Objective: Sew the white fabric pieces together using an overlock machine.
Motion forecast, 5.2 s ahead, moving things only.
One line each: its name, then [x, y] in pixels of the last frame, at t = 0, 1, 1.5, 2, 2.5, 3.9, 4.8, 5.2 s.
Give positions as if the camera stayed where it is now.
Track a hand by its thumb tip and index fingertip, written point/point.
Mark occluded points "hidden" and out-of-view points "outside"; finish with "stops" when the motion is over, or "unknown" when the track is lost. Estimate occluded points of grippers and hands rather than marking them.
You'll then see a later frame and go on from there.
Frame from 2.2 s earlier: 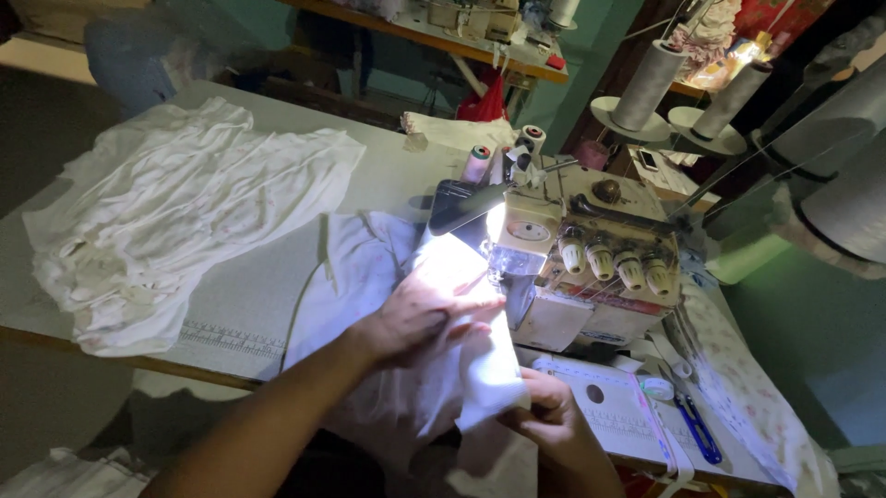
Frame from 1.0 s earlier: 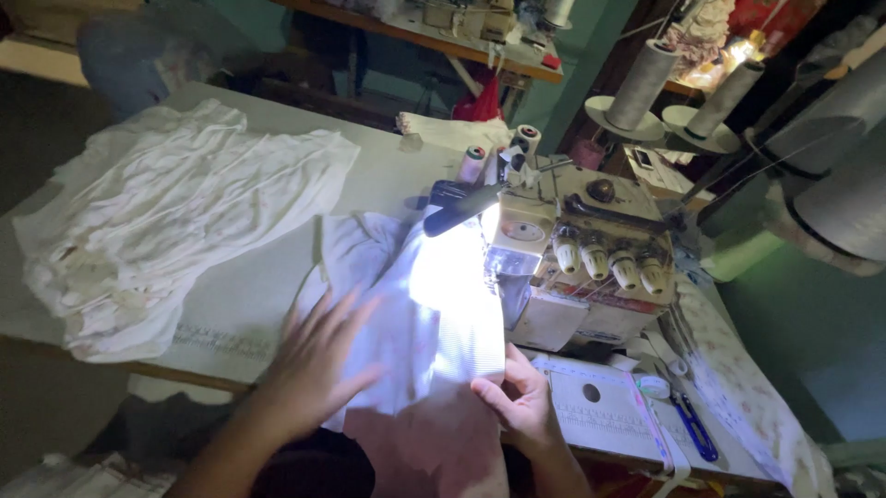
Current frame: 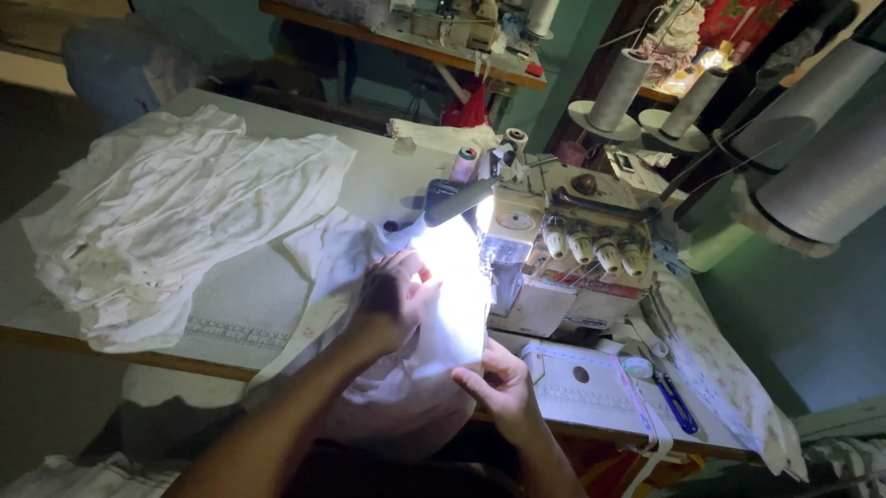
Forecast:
white floral-print garment: [388, 339] [405, 336] [407, 339] [407, 343] [408, 342] [408, 341] [403, 335] [393, 329]
left hand: [437, 282]/[423, 288] [484, 293]/[472, 295] [478, 284]/[479, 275] [481, 283]/[474, 281] [481, 289]/[472, 290] [478, 284]/[475, 281] [466, 272]/[471, 272] [285, 307]/[299, 303]
right hand: [456, 373]/[458, 379] [457, 373]/[480, 391] [461, 374]/[461, 386] [463, 370]/[460, 365] [464, 377]/[465, 377] [472, 362]/[476, 372] [476, 335]/[477, 346] [460, 382]/[477, 399]

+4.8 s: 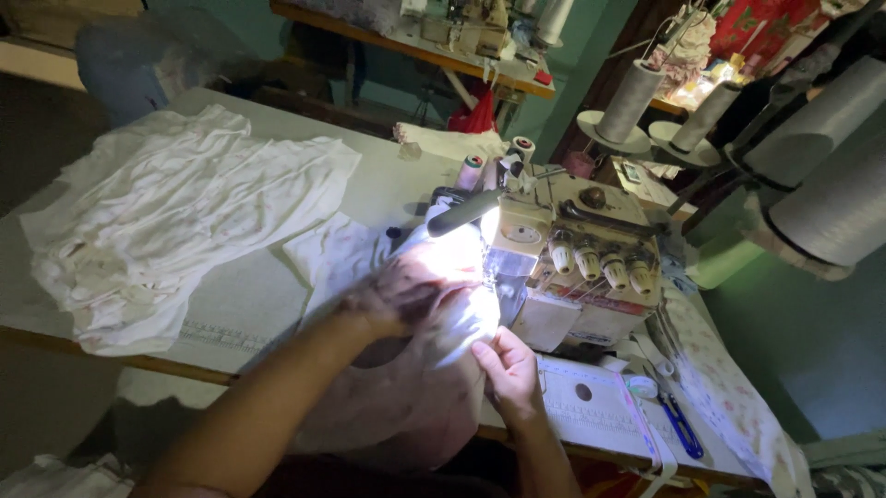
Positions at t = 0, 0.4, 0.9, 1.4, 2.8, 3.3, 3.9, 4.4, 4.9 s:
white floral-print garment: [401, 346] [392, 338] [374, 325] [390, 357] [372, 328] [375, 322] [372, 330] [365, 337] [391, 346]
left hand: [468, 283]/[474, 283] [282, 312]/[296, 308] [427, 335]/[458, 314] [439, 321]/[471, 300] [475, 308]/[468, 311] [478, 295]/[479, 294] [482, 333]/[480, 314] [502, 325]/[496, 289] [321, 368]/[319, 362]
right hand: [476, 348]/[477, 359] [459, 396]/[476, 414] [492, 400]/[482, 402] [500, 406]/[493, 396] [475, 361]/[486, 385] [477, 365]/[484, 391] [478, 370]/[492, 397] [474, 363]/[498, 396] [480, 370]/[485, 389]

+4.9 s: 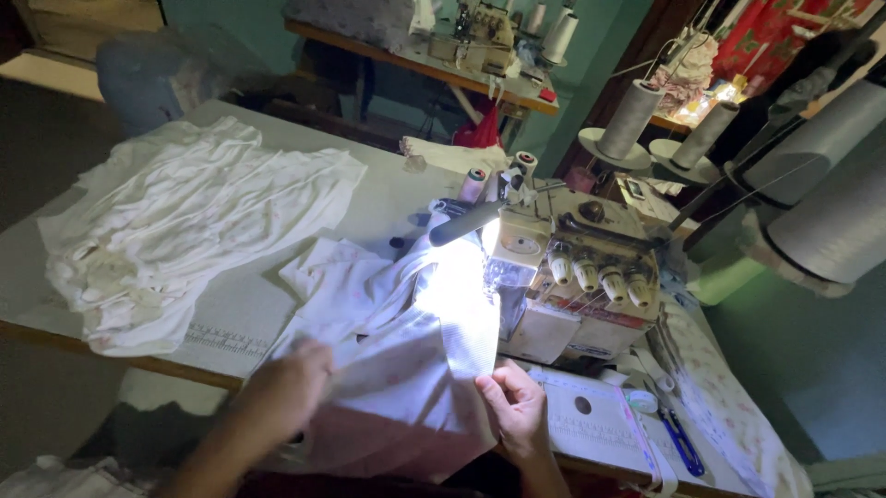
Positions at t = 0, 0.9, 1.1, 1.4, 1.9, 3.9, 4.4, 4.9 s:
white floral-print garment: [395, 353] [368, 333] [370, 329] [368, 333] [367, 335] [375, 311] [382, 338] [384, 343]
left hand: [326, 373]/[324, 367] [484, 307]/[482, 308] [484, 297]/[485, 292] [477, 309]/[475, 316] [495, 332]/[496, 302] [489, 323]/[487, 314] [447, 256]/[432, 255] [462, 428]/[419, 397]
right hand: [482, 378]/[486, 397] [485, 378]/[484, 386] [484, 374]/[488, 387] [533, 369]/[494, 354] [476, 419]/[479, 422] [456, 355]/[452, 368] [433, 360]/[427, 362] [524, 339]/[509, 323]

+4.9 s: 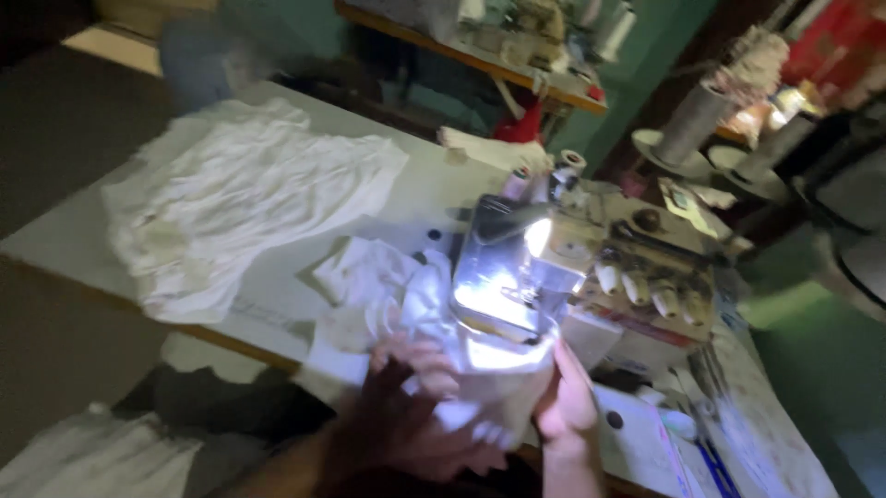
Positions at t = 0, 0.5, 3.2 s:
white floral-print garment: [415, 332] [382, 364] [438, 378]
left hand: [490, 427]/[450, 391] [346, 371]/[335, 379] [476, 301]/[482, 282]
right hand: [556, 342]/[541, 324] [420, 383]/[409, 377] outside

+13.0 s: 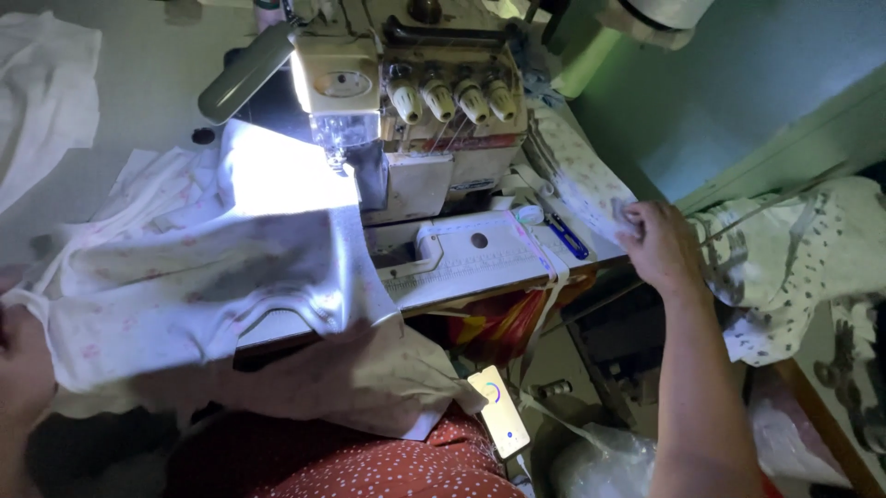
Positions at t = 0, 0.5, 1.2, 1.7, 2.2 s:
small white fabric piece: [588, 180] [596, 188] [430, 361] [389, 405] [321, 371]
right hand: [622, 236]/[629, 213] [642, 231]/[634, 219] [460, 420]/[437, 423] [399, 355]/[390, 362] [361, 363]/[352, 369]

